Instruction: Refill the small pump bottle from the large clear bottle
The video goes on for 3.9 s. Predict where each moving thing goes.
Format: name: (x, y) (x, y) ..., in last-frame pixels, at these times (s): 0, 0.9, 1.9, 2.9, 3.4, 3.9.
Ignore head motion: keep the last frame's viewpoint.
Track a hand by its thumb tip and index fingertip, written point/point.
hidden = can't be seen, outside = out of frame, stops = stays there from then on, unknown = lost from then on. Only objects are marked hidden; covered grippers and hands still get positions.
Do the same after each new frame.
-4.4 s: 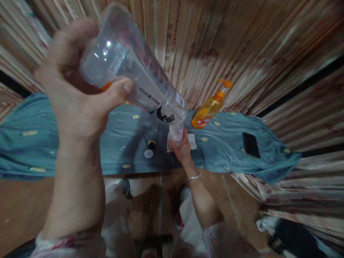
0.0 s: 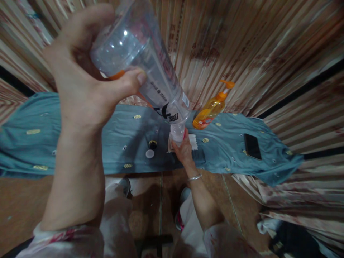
large clear bottle: (148, 70) (138, 82) (149, 125) (148, 129) (145, 130) (139, 127)
small bottle with pink label: (178, 138) (178, 134) (180, 131) (183, 133) stops
left hand: (140, 84)/(113, 14) (126, 97)/(97, 52) (126, 129)/(127, 127) (128, 136)/(134, 132) (125, 137)/(134, 132) (121, 137)/(130, 133)
right hand: (172, 141)/(184, 128) (173, 140)/(184, 128) (173, 140)/(186, 128) (170, 141)/(190, 129) (171, 141)/(193, 130) (173, 144)/(203, 123)

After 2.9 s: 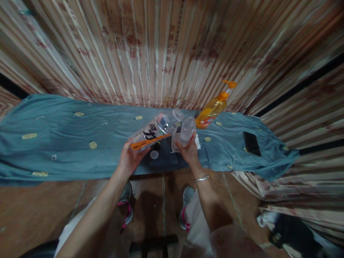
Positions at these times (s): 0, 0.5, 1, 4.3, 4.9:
large clear bottle: (154, 130) (151, 131) (146, 127) (132, 128) (132, 128)
black pump cap: (157, 146) (157, 146) (157, 146) (156, 145) (164, 144)
left hand: (134, 138)/(139, 133) (131, 138)/(139, 134) (127, 139)/(136, 134) unknown
right hand: (174, 141)/(194, 129) (175, 142)/(196, 130) (181, 144)/(210, 123) (157, 150)/(154, 141) (161, 148)/(162, 142)

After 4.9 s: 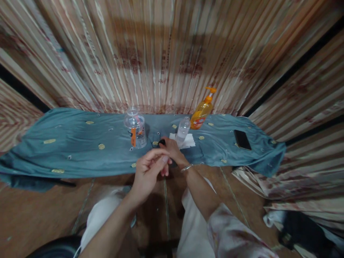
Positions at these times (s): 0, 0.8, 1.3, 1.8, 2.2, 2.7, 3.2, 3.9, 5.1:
black pump cap: (162, 142) (196, 118) (190, 115) (189, 117) (190, 117) (189, 119) (188, 118) (188, 117) (181, 117)
left hand: (170, 155)/(169, 156) (188, 141)/(174, 125) (188, 138)/(179, 125) (188, 138)/(180, 125) (188, 137)/(181, 125) (188, 137)/(181, 125) (189, 136)/(181, 125) (189, 136)/(181, 125) (185, 136)/(178, 127)
right hand: (160, 144)/(160, 140) (195, 119)/(194, 114) (190, 118)/(184, 116) (187, 121)/(187, 117) (191, 121)/(185, 119) (187, 123)/(186, 118) (186, 122)/(184, 117) (184, 120)/(186, 116) (189, 137)/(192, 132)

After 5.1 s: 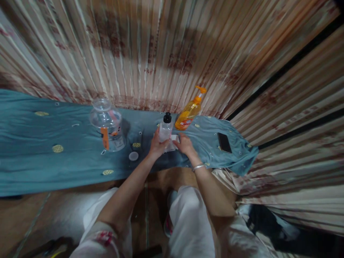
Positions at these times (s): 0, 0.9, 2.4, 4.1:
small bottle with pink label: (165, 131) (155, 131) (149, 124) (146, 134)
black pump cap: (167, 118) (155, 114) (150, 110) (140, 110)
white paper tissue: (171, 144) (165, 143) (150, 131) (151, 160)
left hand: (170, 139)/(163, 128) (162, 137)/(155, 129) (155, 139)/(154, 134) (153, 138)/(146, 132)
right hand: (175, 140)/(178, 134) (171, 140)/(173, 143) (153, 150)/(140, 142) (156, 150)/(154, 152)

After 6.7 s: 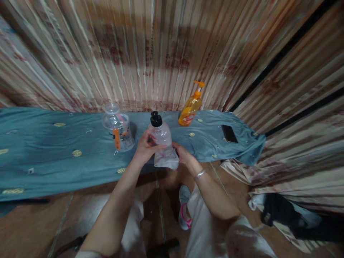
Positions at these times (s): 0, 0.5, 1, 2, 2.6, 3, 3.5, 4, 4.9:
small bottle with pink label: (161, 138) (163, 137) (173, 131) (160, 126) (183, 118) (192, 119) (193, 117) (193, 120) (187, 128)
black pump cap: (156, 119) (152, 117) (168, 115) (156, 110) (185, 104) (197, 108) stops
white paper tissue: hidden (175, 156) (174, 151) (173, 141) stops
left hand: (167, 146)/(157, 131) (168, 137)/(155, 130) (177, 133)/(166, 126) (166, 129)/(154, 123) (186, 123)/(179, 114) (193, 124)/(188, 115) (192, 127)/(188, 116) (185, 136)/(180, 125) (126, 151)/(100, 141)

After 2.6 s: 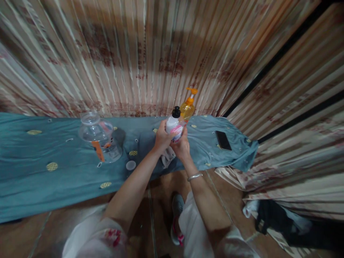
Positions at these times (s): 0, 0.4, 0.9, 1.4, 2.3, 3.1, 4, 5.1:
large clear bottle: (101, 140) (101, 140) (101, 140) (101, 140) (101, 140) (101, 136) (118, 142) (116, 144)
small bottle with pink label: (174, 128) (185, 127) (186, 126) (186, 128) (178, 138) stops
black pump cap: (176, 112) (190, 116) (192, 114) (193, 115) stops
white bottle cap: (131, 166) (131, 166) (131, 166) (131, 166) (131, 166) (133, 150) (125, 128) (121, 130)
left hand: (178, 132)/(171, 122) (186, 133)/(181, 122) (185, 135)/(181, 123) (177, 147)/(172, 134) (108, 166)/(78, 155) (116, 145)/(70, 131) (125, 152)/(105, 131) (122, 154)/(103, 133)
right hand: (169, 140)/(183, 126) (181, 135)/(188, 129) (181, 134)/(188, 130) (176, 135)/(191, 130) (148, 156)/(146, 155) (121, 150)/(129, 147) (119, 137)/(106, 128) (111, 140)/(114, 131)

